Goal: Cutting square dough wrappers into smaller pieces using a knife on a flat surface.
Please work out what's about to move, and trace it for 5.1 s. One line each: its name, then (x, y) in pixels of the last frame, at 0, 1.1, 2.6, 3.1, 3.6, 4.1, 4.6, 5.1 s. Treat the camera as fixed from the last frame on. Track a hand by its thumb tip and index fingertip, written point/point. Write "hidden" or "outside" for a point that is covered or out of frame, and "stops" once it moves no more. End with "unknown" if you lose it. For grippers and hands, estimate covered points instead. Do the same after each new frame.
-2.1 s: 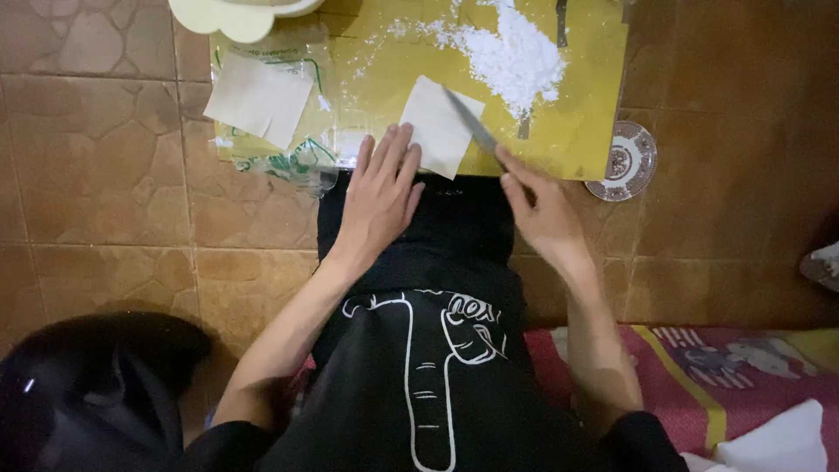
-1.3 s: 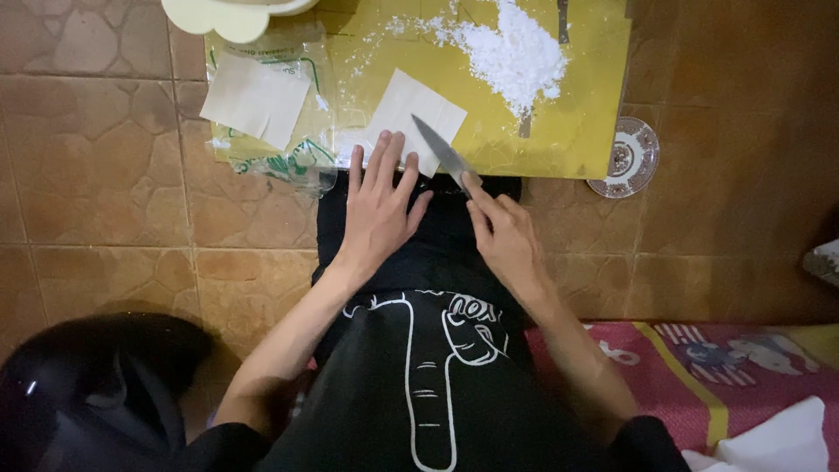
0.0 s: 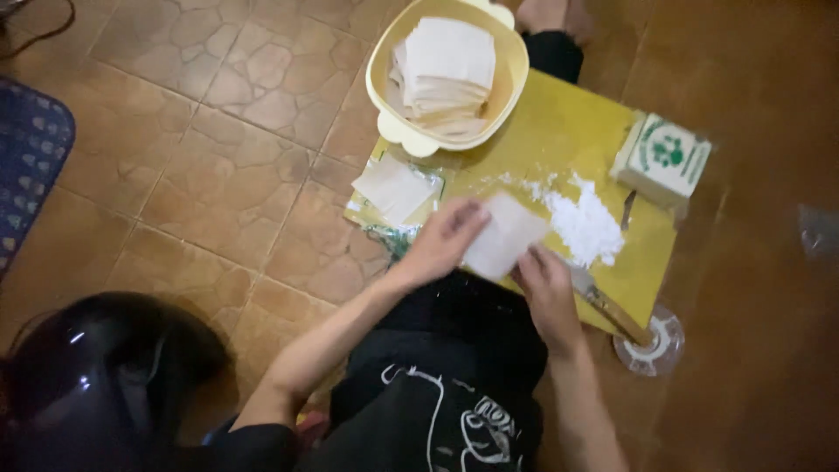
square dough wrapper: (503, 236) (445, 40) (454, 55) (454, 55) (454, 55) hidden hidden hidden
square dough wrapper: (395, 187) (395, 187) (407, 194) (400, 188) (407, 187) (389, 190) (504, 244) (517, 217)
clear plastic packaging with green print: (396, 210) (396, 210) (396, 210) (410, 205) (424, 215) (415, 198) (384, 191) (384, 191)
left hand: (484, 215)/(488, 206) (411, 49)/(414, 27) (377, 191)/(370, 176) (369, 171)/(372, 162) (390, 162)/(393, 158) (354, 174)/(352, 166) (478, 227)/(477, 212) (487, 249)/(492, 238)
right hand: (521, 249)/(521, 235) (452, 16)/(445, 7) (556, 220)/(548, 204) (594, 261)/(589, 242) (475, 256)/(471, 245) (436, 206)/(427, 184) (516, 253)/(519, 237) (582, 242)/(591, 221)

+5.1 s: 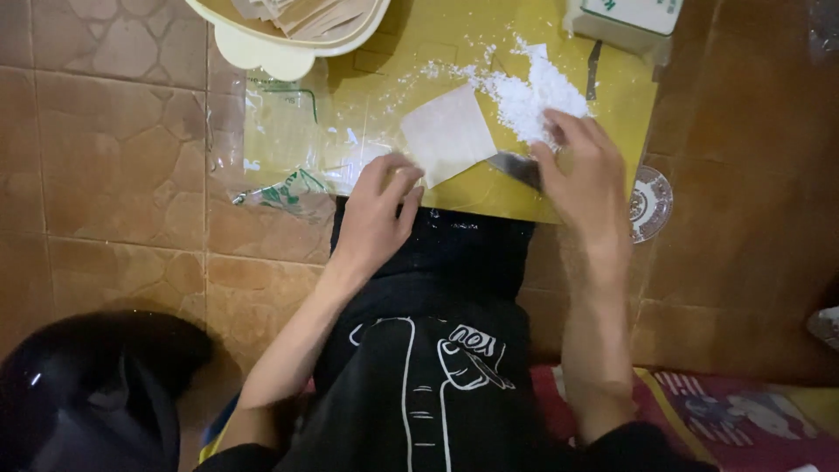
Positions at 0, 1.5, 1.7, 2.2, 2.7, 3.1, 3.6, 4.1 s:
kitchen knife with wooden handle: (536, 174) (512, 186) (511, 183) (520, 183) (529, 184) (533, 186) (547, 181) (520, 195)
square dough wrapper: (447, 135) (458, 158) (458, 158) (458, 158) (458, 158) (458, 158) (458, 158) (471, 155)
left hand: (419, 187)/(421, 173) (469, 225)/(465, 194) (467, 221)/(466, 194) (467, 222)/(469, 192) (466, 223)/(468, 192) (465, 225)/(468, 192) (465, 225)/(468, 194) (462, 221)/(464, 186)
right hand: (534, 147)/(542, 114) (521, 213)/(512, 190) (522, 212)/(513, 187) (531, 212)/(522, 189) (537, 213)/(530, 189) (544, 214)/(534, 191) (557, 212)/(549, 188) (526, 224)/(520, 201)

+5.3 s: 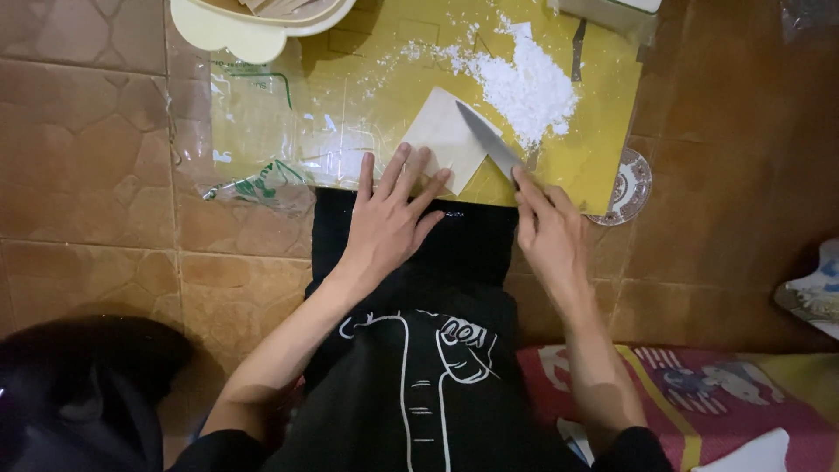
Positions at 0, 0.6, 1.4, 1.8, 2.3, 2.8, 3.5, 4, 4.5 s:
kitchen knife with wooden handle: (510, 165) (488, 173) (474, 170) (495, 157) (531, 148) (570, 167) (512, 206) (529, 193) (536, 188)
left hand: (445, 212)/(449, 174) (434, 204)/(442, 174) (434, 204)/(439, 175) (434, 205)/(440, 174) (435, 210)/(441, 175) (448, 189)/(447, 182) (459, 209)/(463, 171) stops
right hand: (519, 197)/(513, 172) (499, 209)/(491, 179) (483, 204)/(477, 175) (502, 191)/(500, 164) (539, 184)/(535, 151) (575, 209)/(577, 176) (522, 238)/(514, 213) (539, 228)/(534, 202) (546, 223)/(543, 197)

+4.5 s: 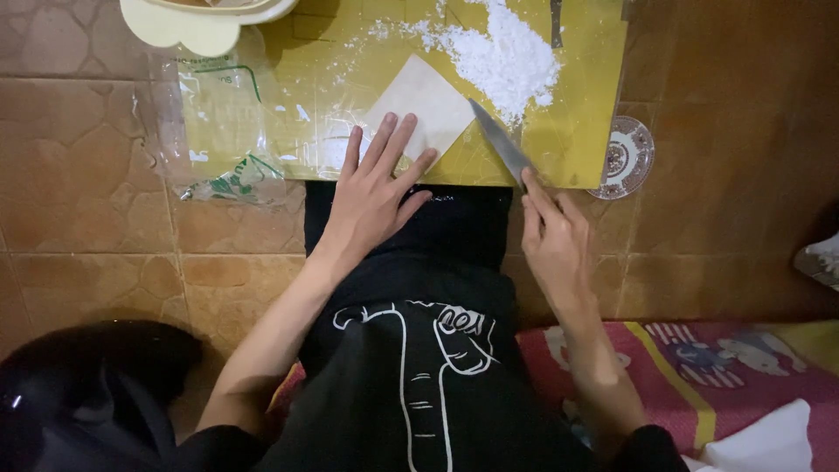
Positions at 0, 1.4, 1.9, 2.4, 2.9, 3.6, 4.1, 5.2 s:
kitchen knife with wooden handle: (518, 164) (462, 159) (484, 135) (599, 142) (530, 157) (451, 165) (454, 158) (460, 138)
square dough wrapper: (419, 110) (419, 110) (416, 113) (441, 121) (416, 124) stops
left hand: (435, 192)/(438, 154) (428, 192)/(431, 154) (423, 189)/(431, 158) (430, 145)/(433, 142) (381, 138)/(387, 114) (430, 192)/(415, 146) (427, 192)/(414, 146) (417, 180)/(412, 147)
right hand: (530, 200)/(526, 173) (479, 195)/(469, 166) (496, 176)/(489, 146) (593, 189)/(594, 154) (540, 201)/(533, 167) (465, 201)/(459, 173) (468, 192)/(461, 164) (473, 175)/(466, 146)

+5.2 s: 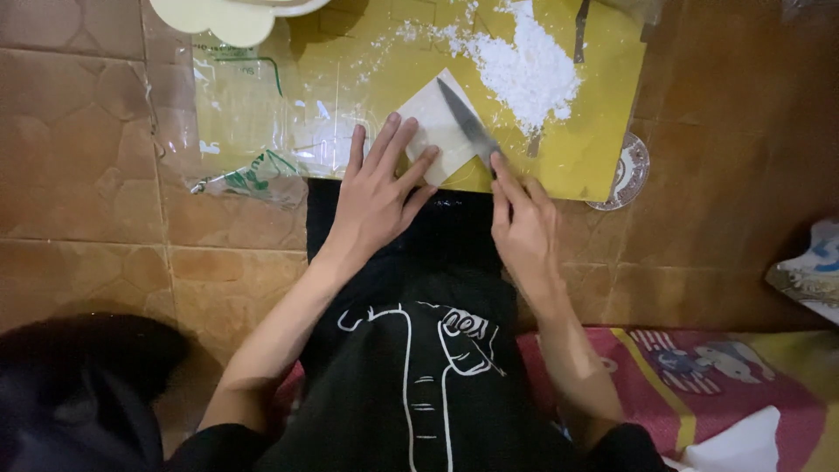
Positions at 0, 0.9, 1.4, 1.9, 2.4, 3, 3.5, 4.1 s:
kitchen knife with wooden handle: (486, 147) (499, 134) (459, 172) (456, 163) (468, 150) (462, 151) (475, 137) (489, 148)
left hand: (440, 186)/(437, 153) (435, 186)/(437, 151) (427, 198)/(425, 160) stops
right hand: (498, 185)/(492, 156) (509, 171)/(506, 141) (476, 202)/(466, 176) (470, 197)/(462, 168) (477, 186)/(471, 158) (473, 184)/(468, 154) (487, 174)/(484, 142) (503, 185)/(496, 154)

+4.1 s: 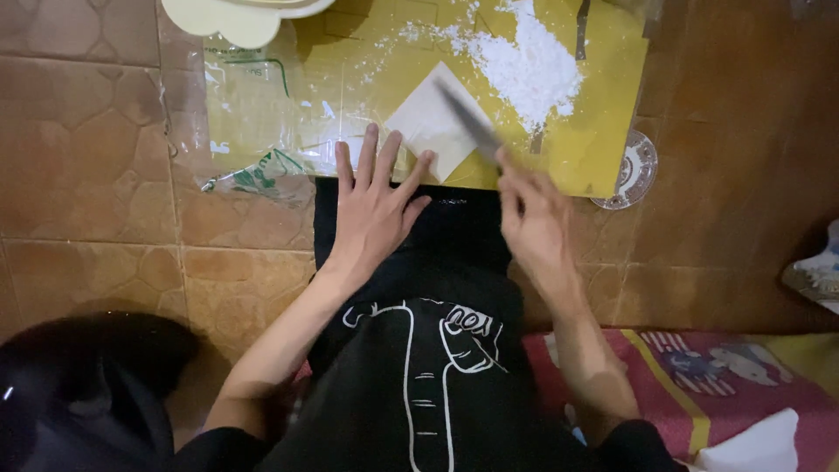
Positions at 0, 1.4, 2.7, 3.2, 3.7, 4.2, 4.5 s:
kitchen knife with wooden handle: (489, 144) (513, 143) (468, 157) (488, 150) (495, 153) (513, 146) (469, 176)
left hand: (432, 197)/(431, 154) (439, 194)/(433, 148) (441, 191)/(431, 159) (441, 194)/(431, 162) (440, 193)/(433, 160) (441, 194)/(434, 158) (452, 199)/(443, 162)
right hand: (503, 180)/(496, 150) (527, 178)/(521, 150) (478, 194)/(475, 163) (499, 190)/(497, 156) (503, 191)/(503, 158) (519, 184)/(519, 153) (488, 211)/(479, 182)

